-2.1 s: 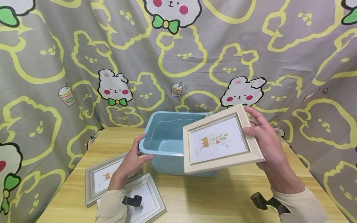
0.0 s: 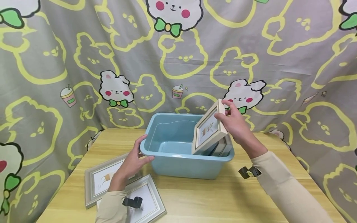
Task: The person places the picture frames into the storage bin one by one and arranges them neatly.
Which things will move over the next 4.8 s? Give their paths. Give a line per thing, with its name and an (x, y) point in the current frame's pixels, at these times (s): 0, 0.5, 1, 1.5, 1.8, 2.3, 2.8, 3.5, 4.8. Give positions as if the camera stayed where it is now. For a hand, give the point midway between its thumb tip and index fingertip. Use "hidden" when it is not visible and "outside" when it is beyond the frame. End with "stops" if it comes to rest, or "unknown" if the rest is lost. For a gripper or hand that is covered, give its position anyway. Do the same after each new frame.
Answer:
cream picture frame: (209, 128) (206, 129) (203, 131) (200, 134) (200, 136) (197, 137) (197, 138) (196, 139) (199, 137)
right hand: (220, 106) (216, 108) (212, 110) (207, 116) (207, 120) (207, 121) (205, 123) (204, 126) (220, 145)

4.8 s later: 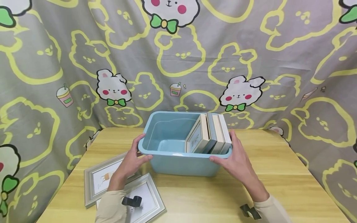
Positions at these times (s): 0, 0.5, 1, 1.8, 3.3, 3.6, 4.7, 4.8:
white picture frame: (133, 204) (133, 204) (133, 204) (133, 204) (131, 204) (132, 204) (129, 197) (129, 196)
left hand: (147, 146) (147, 146) (142, 151) (159, 204) (163, 217) (165, 219) (154, 203) (153, 202)

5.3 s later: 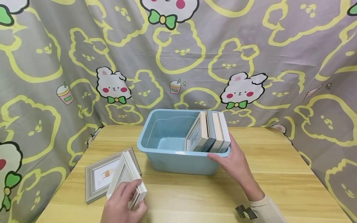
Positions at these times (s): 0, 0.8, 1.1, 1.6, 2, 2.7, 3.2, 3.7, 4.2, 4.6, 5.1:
white picture frame: (124, 184) (113, 187) (109, 188) (108, 188) (108, 189) (104, 191) (109, 190) (114, 178) (121, 161) (120, 155) (124, 140)
left hand: (140, 193) (121, 198) (117, 197) (118, 200) (115, 201) (103, 203) (97, 200) unknown

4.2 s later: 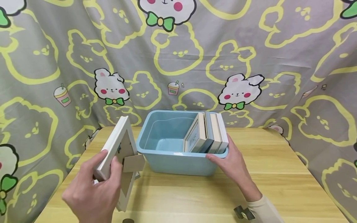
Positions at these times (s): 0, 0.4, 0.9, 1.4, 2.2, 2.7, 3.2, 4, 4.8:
white picture frame: (119, 162) (118, 156) (122, 141) (153, 119) (177, 105) (188, 115) (192, 123) (196, 129) (184, 123)
left hand: (104, 158) (104, 150) (107, 134) (142, 106) (174, 97) (189, 107) (194, 117) (199, 132) (187, 124)

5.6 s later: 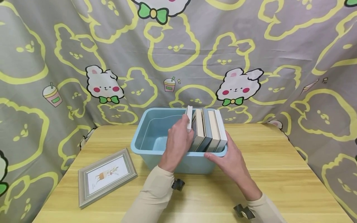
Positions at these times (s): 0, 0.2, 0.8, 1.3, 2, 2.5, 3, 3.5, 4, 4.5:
left hand: (191, 127) (193, 131) (197, 134) (195, 133) (127, 144) (121, 147) (123, 151) (129, 162) (130, 172) (131, 178)

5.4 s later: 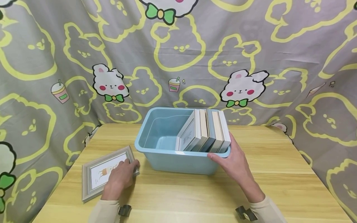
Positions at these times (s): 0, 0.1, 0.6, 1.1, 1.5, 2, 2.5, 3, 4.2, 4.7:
gray picture frame: (110, 172) (110, 172) (109, 167) (109, 166) (108, 165) (105, 163) (105, 157) (109, 151) (98, 150) (99, 150)
left hand: (133, 174) (132, 174) (132, 166) (134, 162) (131, 158) (125, 153) (119, 148) (112, 146) (88, 145) (88, 144)

